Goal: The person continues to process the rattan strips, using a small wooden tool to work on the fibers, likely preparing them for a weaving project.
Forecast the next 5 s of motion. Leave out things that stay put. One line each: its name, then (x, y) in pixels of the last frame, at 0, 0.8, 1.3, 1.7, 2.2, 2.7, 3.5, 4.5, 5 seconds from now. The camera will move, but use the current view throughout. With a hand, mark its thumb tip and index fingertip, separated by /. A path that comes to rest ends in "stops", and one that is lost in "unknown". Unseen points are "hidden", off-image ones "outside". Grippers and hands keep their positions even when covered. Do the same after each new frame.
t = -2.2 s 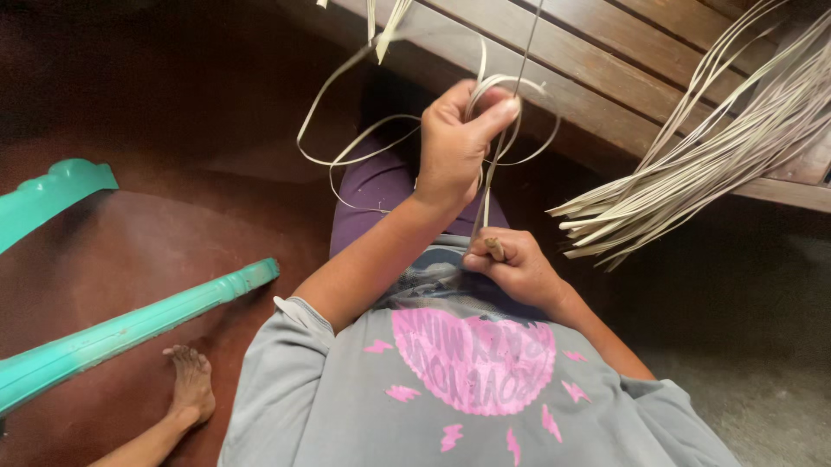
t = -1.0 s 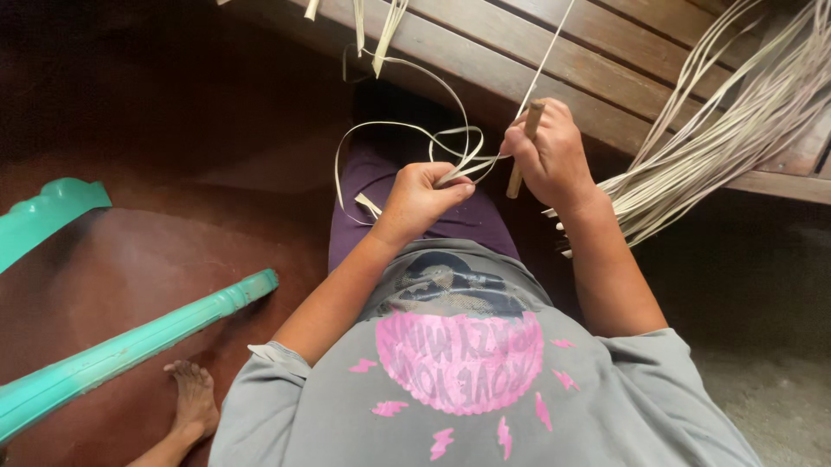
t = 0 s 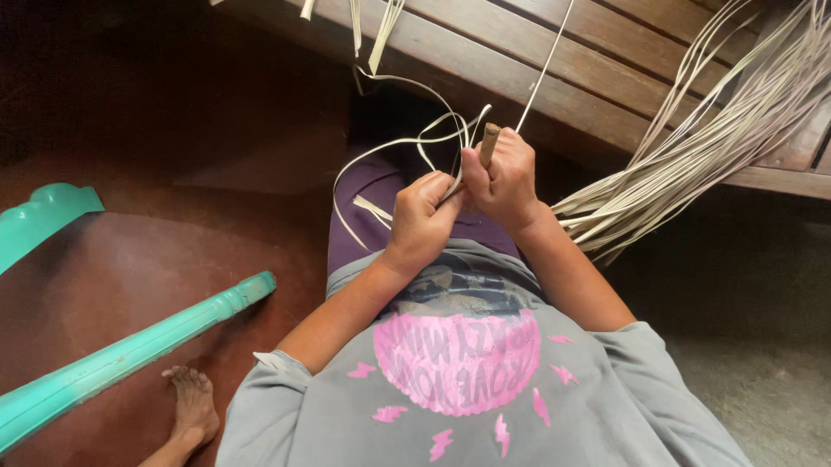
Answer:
small wooden stick tool: (484, 156) (495, 158) (482, 157) (577, 103) (504, 197) (616, 124) (529, 135) (543, 130) (476, 194)
small looped bunch of rattan strips: (452, 175) (444, 172) (445, 185) (443, 193) (440, 171) (445, 172) (444, 199) (429, 212) (413, 158)
left hand: (463, 192)/(462, 203) (446, 190)/(440, 203) (449, 203)/(443, 221) (442, 211)/(424, 236) (460, 191)/(455, 198) (464, 190)/(463, 190) (436, 218)/(439, 223) (414, 241)/(408, 253) (431, 182)/(433, 175)
right hand: (463, 152)/(480, 180) (477, 138)/(474, 167) (467, 142)/(483, 173) (580, 80)/(568, 120) (477, 185)/(466, 190) (635, 95)/(580, 129) (518, 113)/(533, 145) (527, 113)/(547, 142) (446, 190)/(452, 190)

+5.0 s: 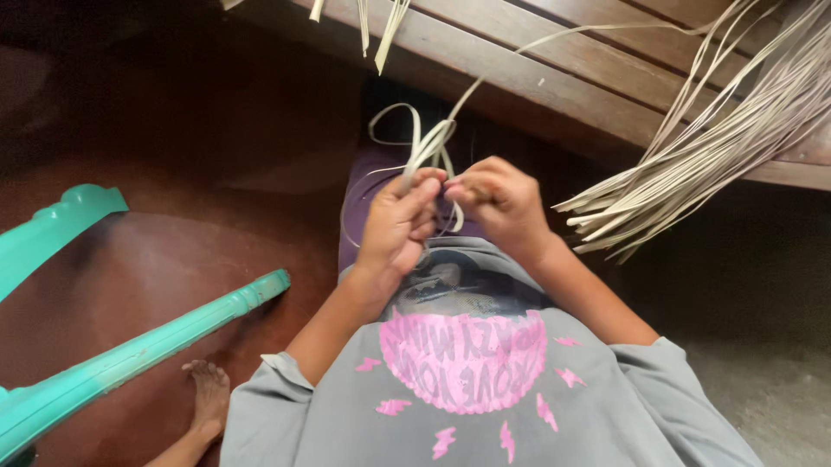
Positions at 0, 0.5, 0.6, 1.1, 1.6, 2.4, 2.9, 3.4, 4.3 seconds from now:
small wooden stick tool: (480, 193) (537, 207) (559, 221) (553, 275) (527, 296) (613, 176) (570, 179) (532, 182) (543, 171)
small looped bunch of rattan strips: (418, 158) (491, 170) (514, 172) (514, 151) (487, 126) (521, 161) (504, 153) (474, 137) (491, 156)
left hand: (436, 182)/(439, 175) (510, 186)/(507, 179) (536, 186)/(533, 177) (536, 170)/(531, 161) (509, 138)/(504, 132) (551, 196)/(547, 163) (497, 196)/(509, 149) (493, 167)/(459, 101) (503, 182)/(498, 188)
right hand: (451, 190)/(457, 190) (504, 195)/(505, 202) (524, 212)/(524, 224) (513, 277)/(525, 289) (499, 301)/(511, 305) (562, 158)/(573, 164) outside (490, 180)/(492, 182) (511, 162)/(504, 159)

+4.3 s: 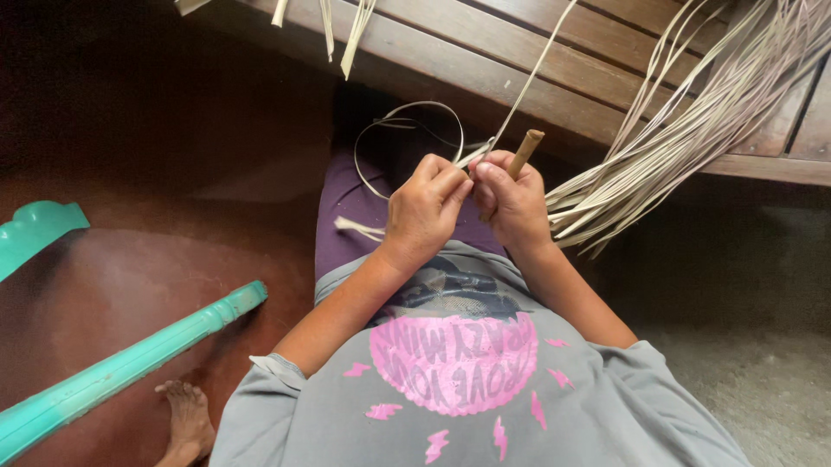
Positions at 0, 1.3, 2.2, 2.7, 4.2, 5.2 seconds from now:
small wooden stick tool: (512, 171) (524, 158) (519, 165) (527, 160) (540, 162) (562, 158)
small looped bunch of rattan strips: (460, 158) (473, 165) (462, 158) (468, 157) (474, 179) (465, 189)
left hand: (472, 184)/(468, 190) (479, 185)/(472, 196) (471, 180)/(474, 179) (480, 182)/(482, 182) (489, 200)/(490, 202) (471, 209)/(471, 215)
right hand: (480, 164)/(473, 160) (502, 142)/(496, 141) (483, 153)/(481, 150) (496, 148)/(492, 150) (512, 155)/(512, 162) (551, 142)/(548, 146)

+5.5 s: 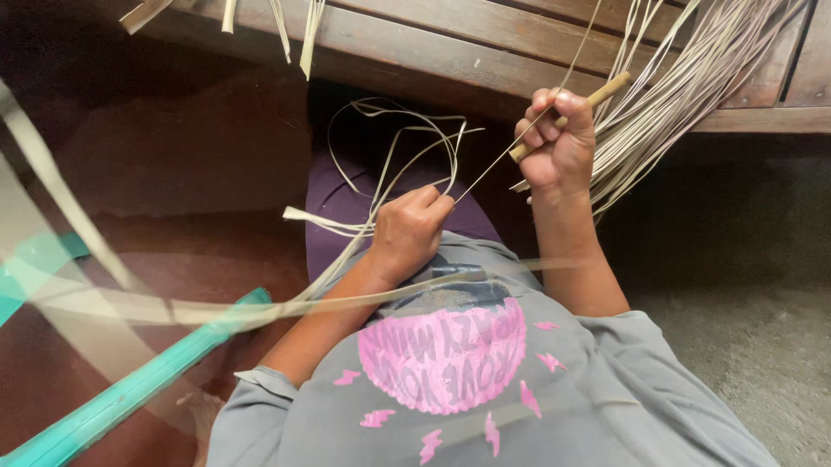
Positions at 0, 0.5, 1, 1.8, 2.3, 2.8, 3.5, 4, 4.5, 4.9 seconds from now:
small wooden stick tool: (570, 117) (651, 63) (412, 160) (436, 105) (558, 39) (389, 180) (464, 94) (395, 120) (390, 222) (409, 209)
small looped bunch of rattan strips: (435, 184) (416, 175) (392, 167) (388, 188) (373, 191) (370, 186) (370, 200) (358, 204) (364, 200) (374, 196)
left hand: (439, 214)/(442, 218) (429, 199)/(427, 210) (412, 193)/(407, 201) (403, 210)/(402, 223) (382, 212)/(390, 220) (392, 211)/(394, 213) (381, 225)/(387, 236) (373, 227)/(377, 239) (383, 223)/(381, 227) (387, 219)/(395, 224)
right hand: (556, 99)/(553, 103) (660, 33)/(621, 32) (390, 164)/(408, 171) (420, 102)/(446, 125) (582, 32)/(532, 31) (370, 187)/(401, 193) (442, 76)/(468, 102) (389, 118)/(415, 136) (368, 210)/(385, 208) (378, 209)/(398, 195)

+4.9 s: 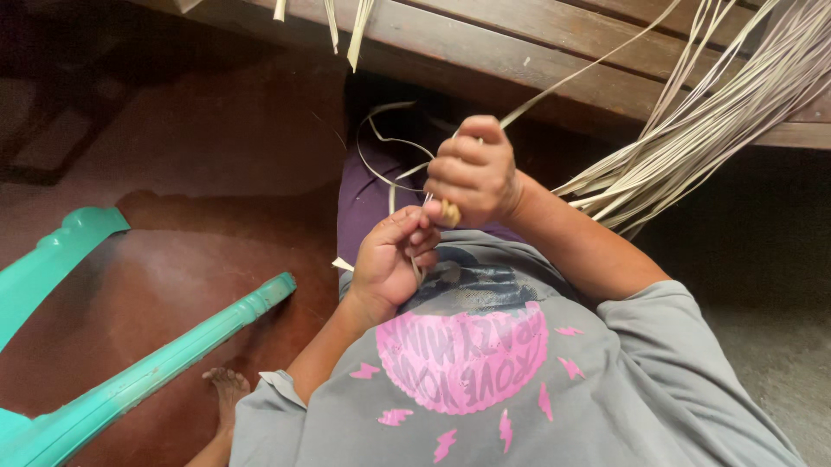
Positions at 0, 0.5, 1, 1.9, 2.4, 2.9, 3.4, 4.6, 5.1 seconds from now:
small wooden stick tool: (449, 208) (610, 19) (471, 197) (500, 210) (593, 59) (507, 176) (521, 162) (574, 125) (573, 115)
small looped bunch of rattan strips: (413, 192) (421, 199) (428, 201) (442, 189) (424, 205) (468, 153) (445, 148) (444, 186) (433, 146)
left hand: (422, 215)/(429, 221) (415, 223)/(419, 234) (438, 217)/(440, 231) (435, 213)/(429, 233) (419, 241)/(412, 245) (484, 187)/(490, 177) (466, 169)/(469, 167) (462, 220)/(473, 214) (448, 163)/(453, 167)
right hand: (419, 206)/(438, 193) (570, 16)/(573, 32) (446, 204)/(459, 189) (476, 207)/(467, 177) (603, 32)/(582, 64) (487, 178)/(498, 150) (482, 157)/(477, 151) (557, 115)/(559, 121) (573, 96)/(533, 108)

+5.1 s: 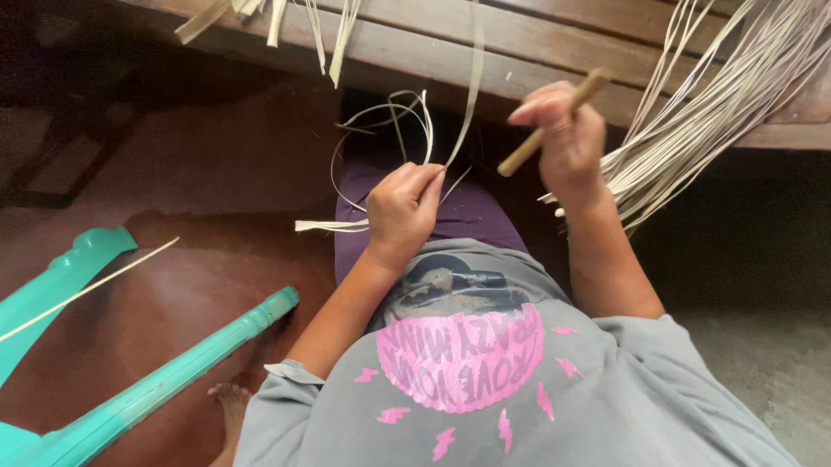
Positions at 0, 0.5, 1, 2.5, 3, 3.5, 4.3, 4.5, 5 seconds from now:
small wooden stick tool: (553, 123) (429, 162) (438, 110) (437, 215) (437, 212) (611, 15) (434, 120) (514, 52) (480, 158)
small looped bunch of rattan strips: (423, 158) (413, 158) (415, 190) (405, 184) (412, 190) (406, 178) (407, 192) (406, 196) (413, 166)
left hand: (438, 174)/(443, 178) (427, 190)/(427, 203) (429, 214)/(431, 223) (421, 202)/(420, 206) (429, 206)/(425, 218) (423, 195)/(428, 204) (423, 213)/(428, 224) (422, 220)/(425, 229) (426, 187)/(430, 182)
right hand: (551, 106)/(516, 118) (415, 168)/(440, 176) (421, 113)/(451, 128) (405, 218)/(415, 205) (415, 208)/(438, 192) outside (421, 127)/(445, 143) (494, 41)/(515, 71) (434, 168)/(437, 159)

